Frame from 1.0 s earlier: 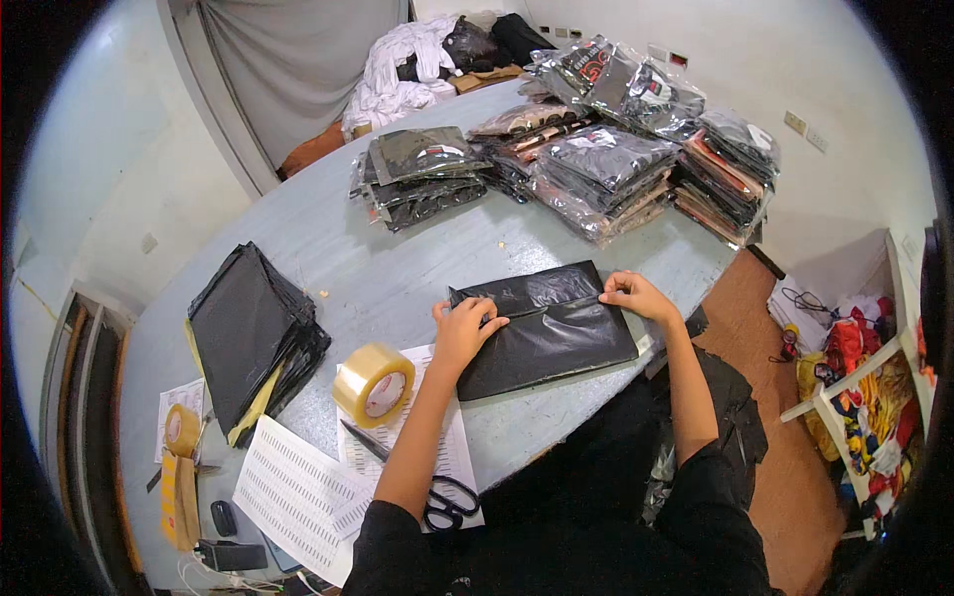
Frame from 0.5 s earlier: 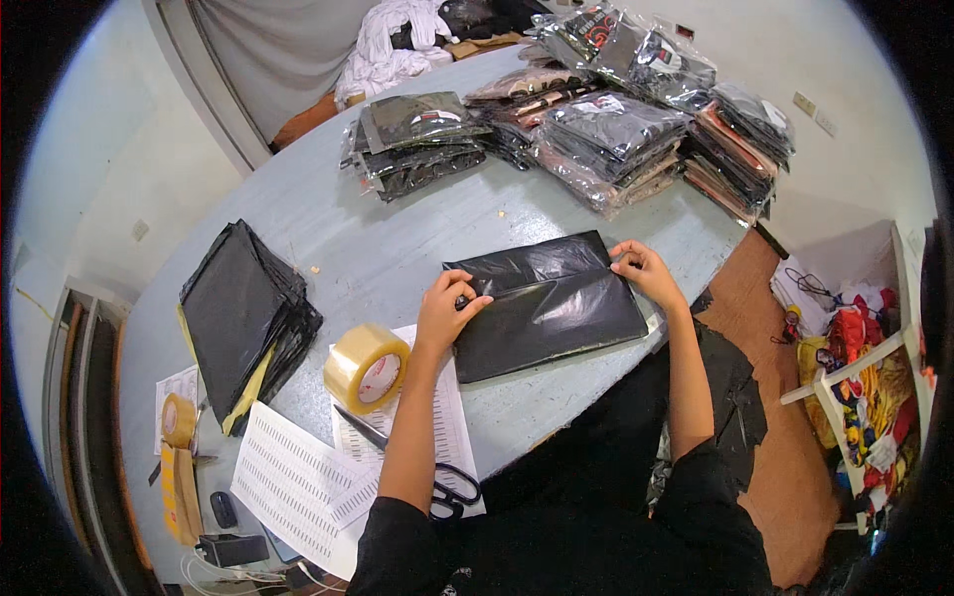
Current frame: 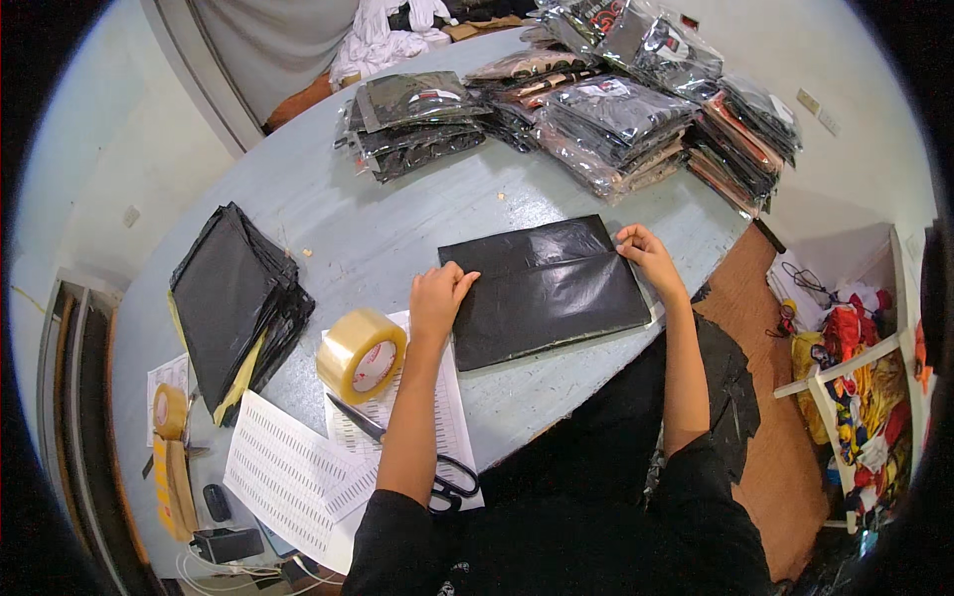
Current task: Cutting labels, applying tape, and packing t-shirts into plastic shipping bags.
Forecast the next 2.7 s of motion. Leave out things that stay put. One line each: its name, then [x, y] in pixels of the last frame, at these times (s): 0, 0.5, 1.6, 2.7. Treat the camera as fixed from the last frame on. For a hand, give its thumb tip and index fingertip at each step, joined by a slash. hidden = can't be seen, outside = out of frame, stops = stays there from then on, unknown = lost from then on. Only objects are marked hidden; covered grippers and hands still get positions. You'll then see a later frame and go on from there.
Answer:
left hand: [476, 275]/[458, 284] [463, 268]/[454, 270] [559, 345]/[546, 280] [534, 355]/[521, 292]
right hand: [618, 249]/[618, 240] [615, 249]/[618, 246] [614, 253]/[613, 247] [548, 335]/[548, 274]

